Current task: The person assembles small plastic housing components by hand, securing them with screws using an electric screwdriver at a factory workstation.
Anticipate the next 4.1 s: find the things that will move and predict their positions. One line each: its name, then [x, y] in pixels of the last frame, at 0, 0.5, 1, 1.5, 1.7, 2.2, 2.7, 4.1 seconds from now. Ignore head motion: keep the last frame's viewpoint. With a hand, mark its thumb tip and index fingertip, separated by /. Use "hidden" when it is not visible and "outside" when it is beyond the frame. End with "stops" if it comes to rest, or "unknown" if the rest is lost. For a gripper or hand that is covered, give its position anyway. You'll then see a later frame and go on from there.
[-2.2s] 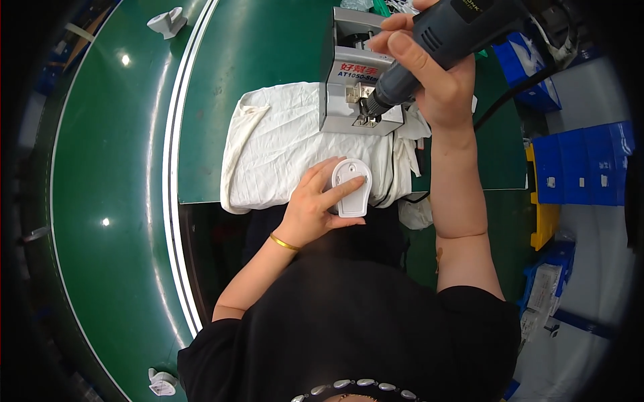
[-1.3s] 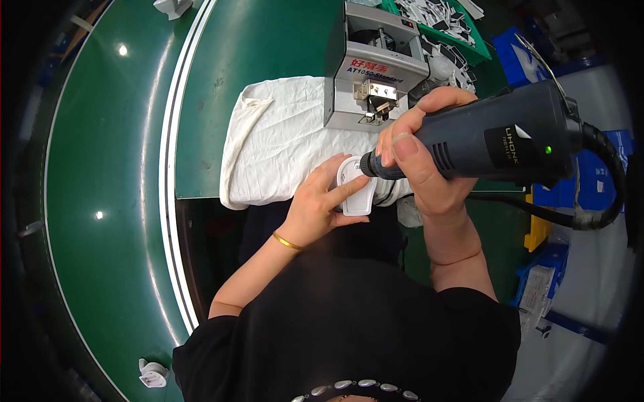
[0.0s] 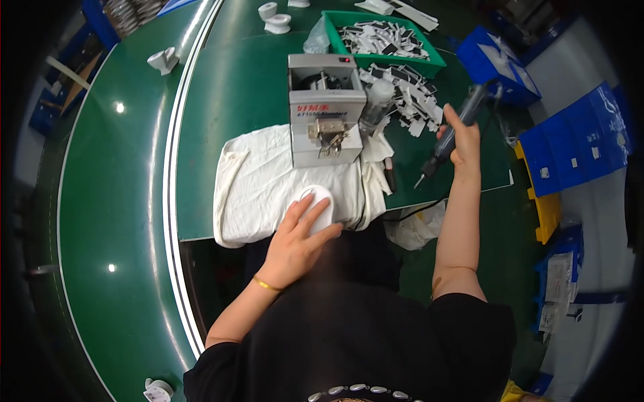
dark grey electric screwdriver: [455, 131] [445, 144] [449, 142] stops
white toilet-shaped plastic housing: [317, 208] [199, 176] [134, 149] [141, 126] stops
white toilet-shaped plastic housing: [157, 390] [157, 390] [157, 390] [157, 390] [144, 369] [314, 191] [342, 214] [341, 214]
left hand: [317, 241]/[336, 228] [204, 198]/[187, 187] [155, 156]/[141, 163] [131, 341]/[116, 349] [140, 359]/[131, 355] [287, 196]/[275, 160] [357, 246]/[346, 182] [350, 235]/[336, 175]
right hand: [445, 107]/[452, 111] [443, 125]/[446, 128] [455, 129]/[465, 125] [409, 109]/[410, 97] [381, 126]/[380, 114] [318, 248]/[341, 192] [391, 111]/[396, 100] [351, 205]/[350, 193]

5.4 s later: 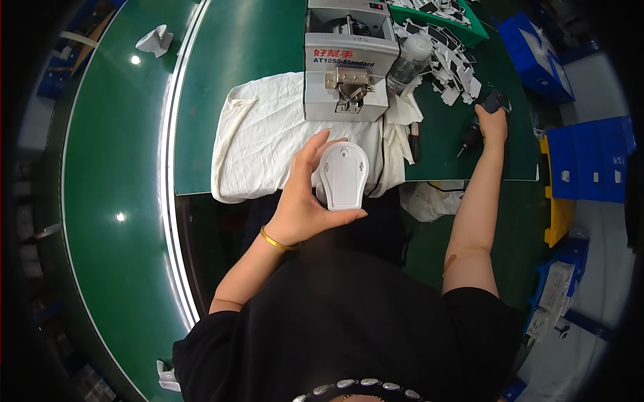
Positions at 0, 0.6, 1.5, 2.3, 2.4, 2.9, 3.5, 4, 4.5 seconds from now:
dark grey electric screwdriver: [483, 119] [484, 89] [392, 7] [420, 112] [418, 113] [414, 102] [463, 91] [478, 124] [479, 114]
white toilet-shaped plastic housing: [343, 175] [333, 175] [331, 175] [328, 175] [328, 175] [326, 175] [327, 173] [287, 167] [140, 98]
left hand: [359, 213]/[325, 132] [350, 212]/[353, 178] [353, 208]/[335, 155] unknown
right hand: [477, 106]/[497, 105] [499, 85]/[504, 50] [335, 35]/[349, 13] [338, 124]/[362, 83] [336, 127]/[360, 84] [337, 119]/[353, 74] [424, 85]/[435, 51] [475, 108]/[478, 106] [480, 101]/[497, 100]

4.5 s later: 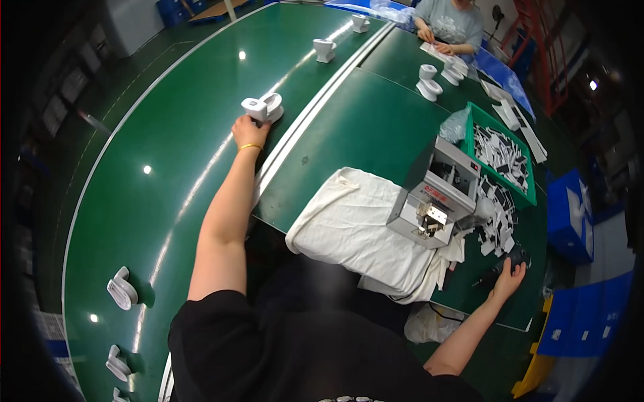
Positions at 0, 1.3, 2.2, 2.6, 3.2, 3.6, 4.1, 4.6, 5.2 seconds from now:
dark grey electric screwdriver: [503, 267] [503, 273] [503, 273] [503, 273] [503, 273] [503, 273] [503, 273] [502, 268] [497, 210]
white toilet-shaped plastic housing: [263, 108] [356, 125] stops
white toilet-shaped plastic housing: [122, 289] [421, 267] [411, 260] [409, 268] [412, 262] [413, 270] [414, 274] [401, 274] [386, 271]
white plastic battery cover: hidden hidden [506, 220] [410, 273] [400, 275] [403, 273] [403, 276] [393, 277] [380, 276]
left hand: [266, 122]/[252, 119] [405, 253]/[410, 236] [404, 294]/[417, 228] [400, 298]/[418, 237] [400, 272]/[409, 231] [407, 276]/[413, 239] [404, 290]/[420, 241] [389, 313]/[405, 239] [376, 300]/[393, 261]
right hand: [508, 258]/[522, 259] [407, 293]/[445, 269] [508, 227]/[517, 214] [417, 269]/[423, 257] [410, 267]/[427, 232] [413, 264]/[420, 241] [428, 262]/[418, 254] [503, 257]/[504, 257] [484, 211]/[511, 185]

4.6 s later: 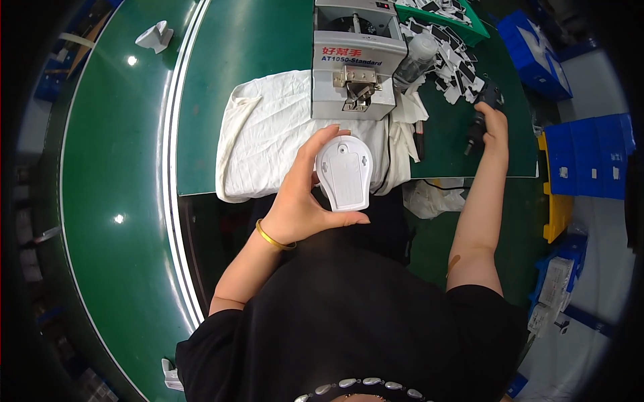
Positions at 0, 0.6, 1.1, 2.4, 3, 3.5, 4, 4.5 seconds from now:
dark grey electric screwdriver: [483, 116] [430, 27] [415, 24] [154, 133] [494, 84] [492, 121] stops
white toilet-shaped plastic housing: [344, 173] [332, 174] [333, 174] [331, 175] [331, 173] [151, 86] [138, 80] [138, 80]
white toilet-shaped plastic housing: [171, 375] [171, 375] [171, 375] [171, 375] [171, 375] [171, 375] [171, 375] [149, 334]
left hand: [365, 222]/[333, 125] [349, 209]/[341, 156] [351, 212]/[356, 181] [353, 210]/[354, 179] [328, 203]/[355, 194] [163, 101]/[150, 104] [145, 166]/[118, 167] [137, 317]/[131, 310]
right hand: [479, 103]/[481, 103] [416, 39]/outside [401, 20]/outside [338, 115]/[354, 60] [497, 64]/[504, 62] [492, 105]/[496, 106] [506, 103]/[511, 105] [479, 68]/[482, 61]

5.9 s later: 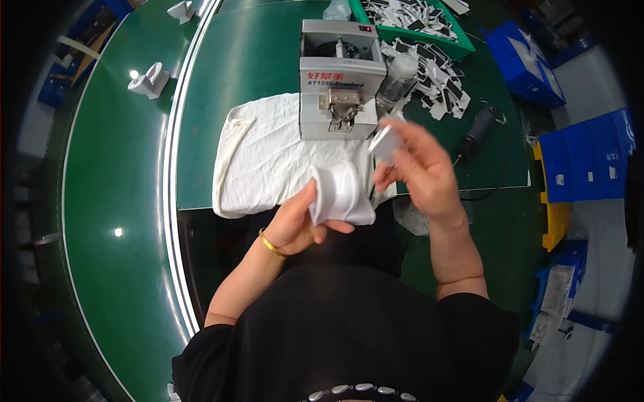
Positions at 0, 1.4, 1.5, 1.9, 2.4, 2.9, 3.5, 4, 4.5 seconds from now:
dark grey electric screwdriver: [477, 131] [477, 131] [477, 131] [477, 131] [477, 131] [477, 131] [481, 126] [396, 41] [371, 40]
white toilet-shaped plastic housing: [340, 195] [328, 188] [326, 188] [329, 182] [339, 180] [352, 188] [326, 193] stops
white plastic battery cover: [386, 145] [330, 202] [328, 202] [329, 198] [342, 200] [353, 196] [329, 196] [331, 195] [333, 195]
left hand: [311, 182]/[338, 183] [302, 177]/[334, 164] [299, 175]/[334, 162] [305, 175]/[330, 157] [337, 201]/[324, 157] [355, 225]/[335, 153] [343, 227]/[310, 155] [337, 220]/[338, 180] [340, 221]/[342, 183]
right hand: [395, 156]/[386, 121] [335, 192]/[331, 177] [333, 190]/[329, 175] [337, 184]/[338, 156] [345, 193]/[346, 138] [362, 179]/[352, 145] [480, 111]/[476, 109] [363, 45]/[380, 25] [342, 43]/[362, 9]

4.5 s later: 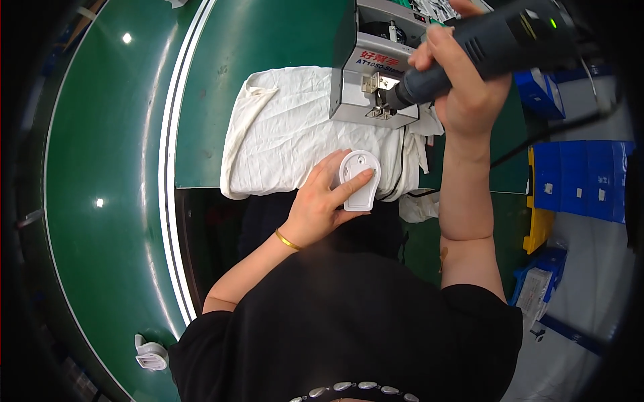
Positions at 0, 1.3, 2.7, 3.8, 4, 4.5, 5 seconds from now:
dark grey electric screwdriver: [478, 52] [469, 146] [483, 138] [518, 140] stops
white toilet-shaped plastic housing: [359, 180] hidden [130, 80] [148, 46] stops
white toilet-shaped plastic housing: [151, 354] [151, 354] [151, 354] [123, 285] [124, 283] [128, 254] [332, 174]
white plastic battery cover: hidden hidden hidden hidden [456, 111] [437, 118] [458, 118]
right hand: [435, 38]/[453, 8] [404, 134]/[426, 92] [487, 121]/[487, 122] [456, 113]/[459, 107] [451, 115]/[455, 105] [436, 120]/[449, 108] [464, 111]/[469, 96]

